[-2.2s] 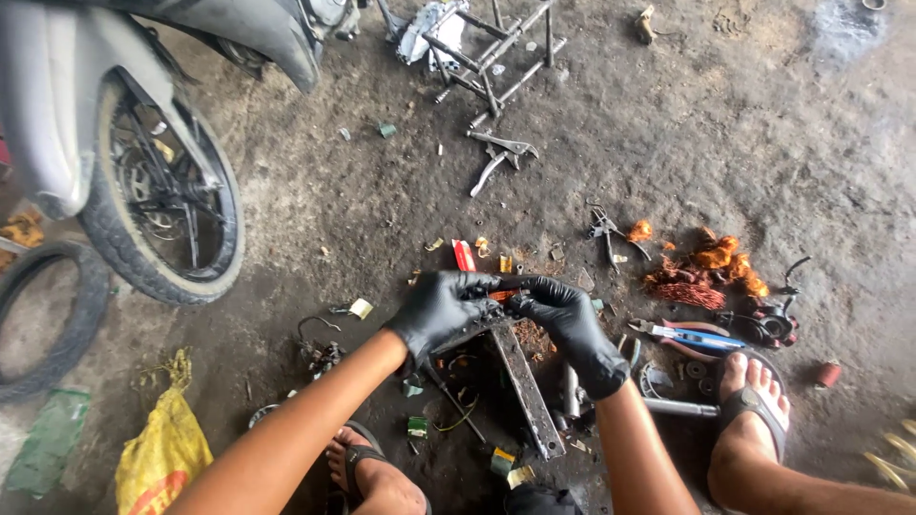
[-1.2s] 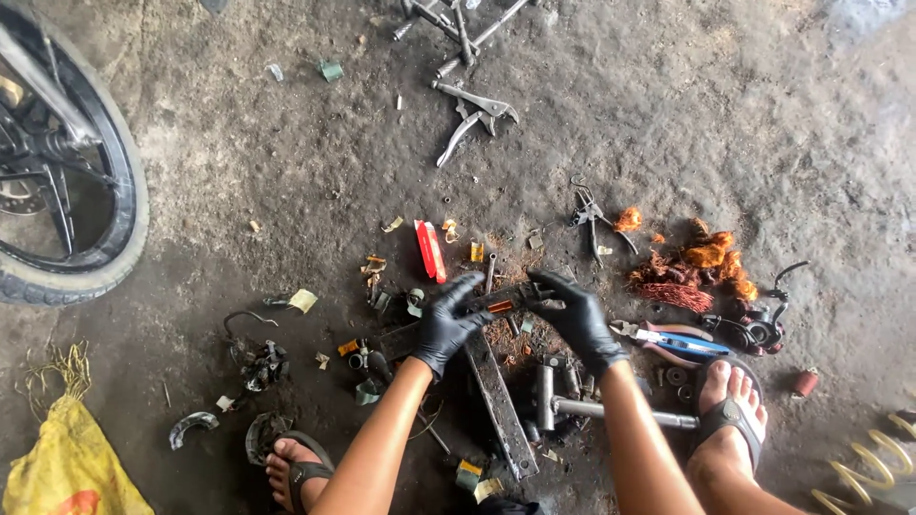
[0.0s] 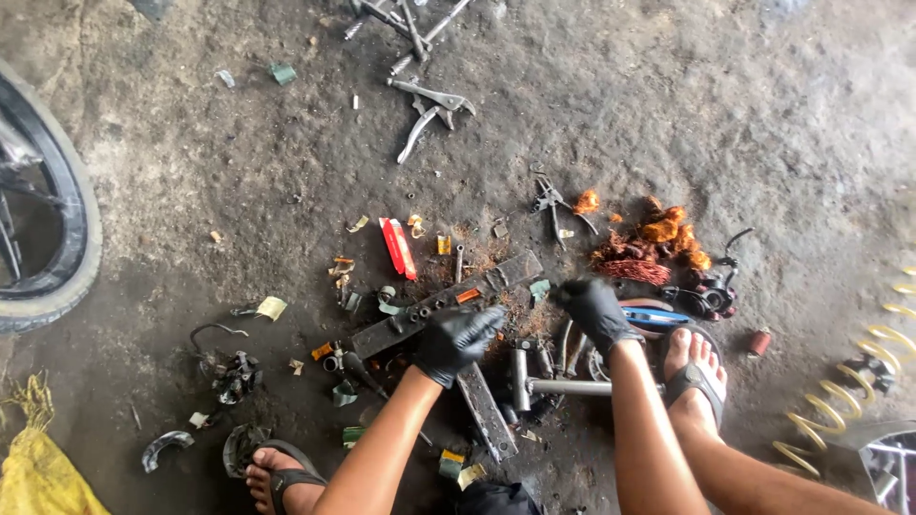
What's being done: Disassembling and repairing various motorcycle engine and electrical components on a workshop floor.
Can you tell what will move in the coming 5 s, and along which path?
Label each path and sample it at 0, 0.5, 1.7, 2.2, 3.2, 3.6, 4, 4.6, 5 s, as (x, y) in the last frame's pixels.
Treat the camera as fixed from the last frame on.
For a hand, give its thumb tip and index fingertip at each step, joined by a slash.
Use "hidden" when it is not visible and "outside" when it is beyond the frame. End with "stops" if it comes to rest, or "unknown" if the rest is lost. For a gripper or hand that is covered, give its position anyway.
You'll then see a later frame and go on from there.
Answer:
steel hammer with pipe handle: (570, 388) (586, 378) (611, 320) (616, 310) (566, 314) (564, 316) (561, 314) (510, 295) (515, 292)
small steel punch: hidden hidden hidden (543, 376) (450, 296) (459, 298) (465, 296) hidden hidden
left hand: (492, 323)/(497, 303) (435, 241)/(444, 237) (524, 376)/(521, 378) (532, 379)/(525, 384) (457, 303)/(452, 281) (469, 302)/(467, 286) (474, 297)/(471, 282) (468, 305)/(468, 294) (470, 298)/(475, 285)
right hand: (559, 285)/(565, 279) (545, 364)/(546, 367) (612, 351)/(605, 319) (608, 347)/(609, 322) (568, 351)/(572, 352) (565, 352)/(572, 352) (564, 351)/(568, 351) (520, 324)/(527, 321) (524, 324)/(532, 317)

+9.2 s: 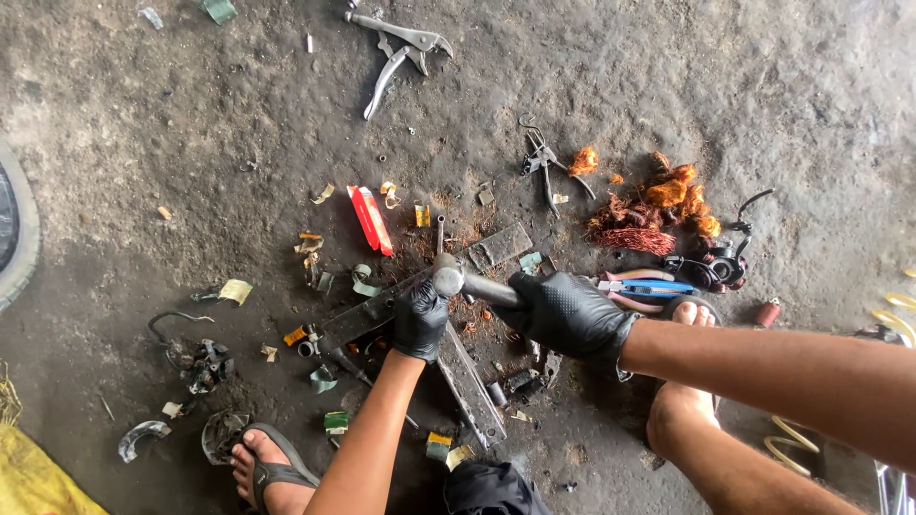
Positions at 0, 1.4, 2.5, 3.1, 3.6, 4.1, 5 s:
steel hammer with pipe handle: (485, 289) (493, 281) (510, 287) (494, 291) (497, 284) stops
right hand: (507, 314)/(513, 302) (516, 281)/(510, 309) (528, 317)/(537, 306) (517, 318)/(526, 305) (514, 309)/(517, 294) stops

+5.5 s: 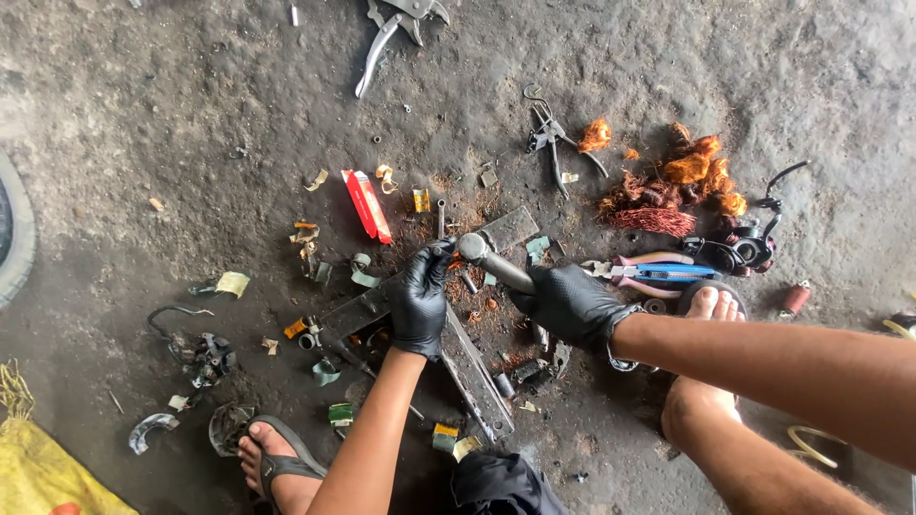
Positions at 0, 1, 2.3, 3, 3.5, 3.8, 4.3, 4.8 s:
steel hammer with pipe handle: (502, 269) (481, 277) (486, 276) (493, 277) (499, 265) (512, 275) (507, 271) (503, 287)
left hand: (444, 259)/(447, 246) (443, 269)/(446, 260) (455, 275)/(455, 273) (440, 272)/(443, 265) (454, 265)/(449, 253) (446, 263)/(451, 249) (451, 264)/(456, 248) (461, 270)/(459, 255)
right hand: (520, 299)/(523, 290) (499, 307)/(507, 294) (502, 289)/(502, 301) (518, 297)/(521, 303) (514, 298)/(523, 288) (524, 304)/(537, 297) (519, 301)/(529, 295) (524, 314)/(526, 298)

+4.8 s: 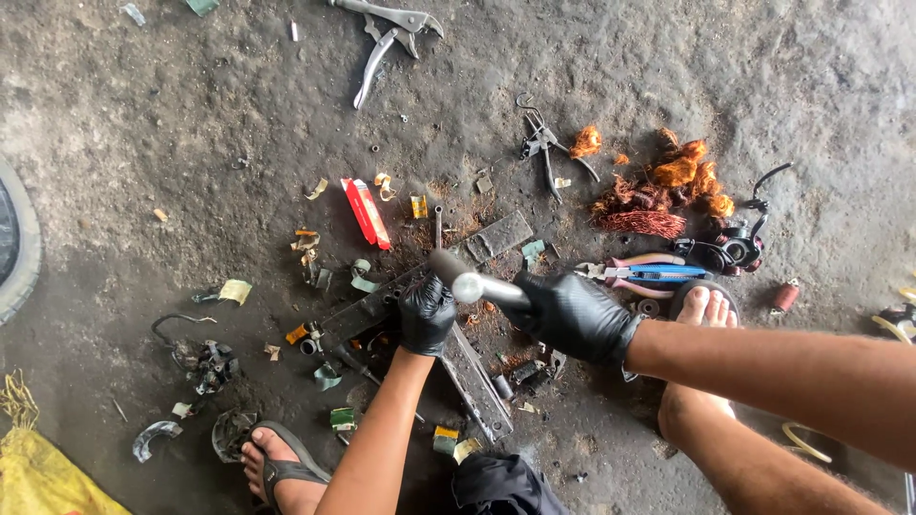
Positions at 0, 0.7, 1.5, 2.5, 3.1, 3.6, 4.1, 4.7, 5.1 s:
steel hammer with pipe handle: (497, 292) (490, 288) (477, 283) (508, 268) (505, 276) (501, 270) (502, 268) (493, 274) (477, 284)
left hand: (456, 276)/(453, 262) (444, 272)/(447, 255) (443, 282)/(446, 284) (448, 272)/(450, 258) (434, 275)/(438, 259) stops
right hand: (517, 318)/(519, 302) (514, 315)/(514, 309) (502, 313)/(498, 307) (522, 300)/(526, 295) (518, 305)/(525, 295) (518, 299)/(520, 290) (517, 299)/(521, 289) (505, 302)/(511, 288) (504, 303)/(503, 305)

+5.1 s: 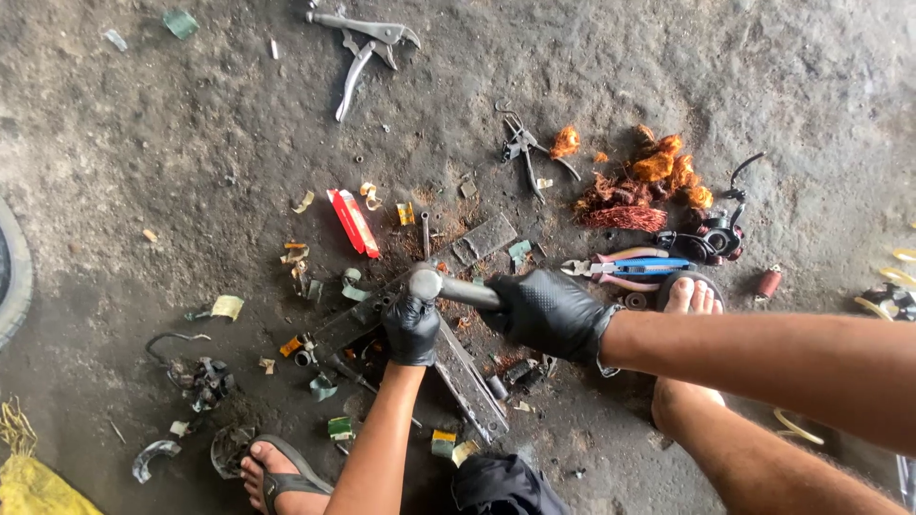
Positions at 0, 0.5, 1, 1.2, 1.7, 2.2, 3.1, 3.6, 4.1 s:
steel hammer with pipe handle: (464, 292) (472, 286) (461, 297) (470, 296) (473, 278) (486, 273) (477, 291) (484, 273) (493, 276)
right hand: (490, 310)/(490, 311) (488, 285)/(487, 313) (487, 322)/(487, 309) (498, 324)/(492, 312) (491, 307)/(492, 299) (500, 303)/(510, 292) (488, 314)/(487, 301) (497, 299)/(497, 291) (508, 303)/(513, 296)

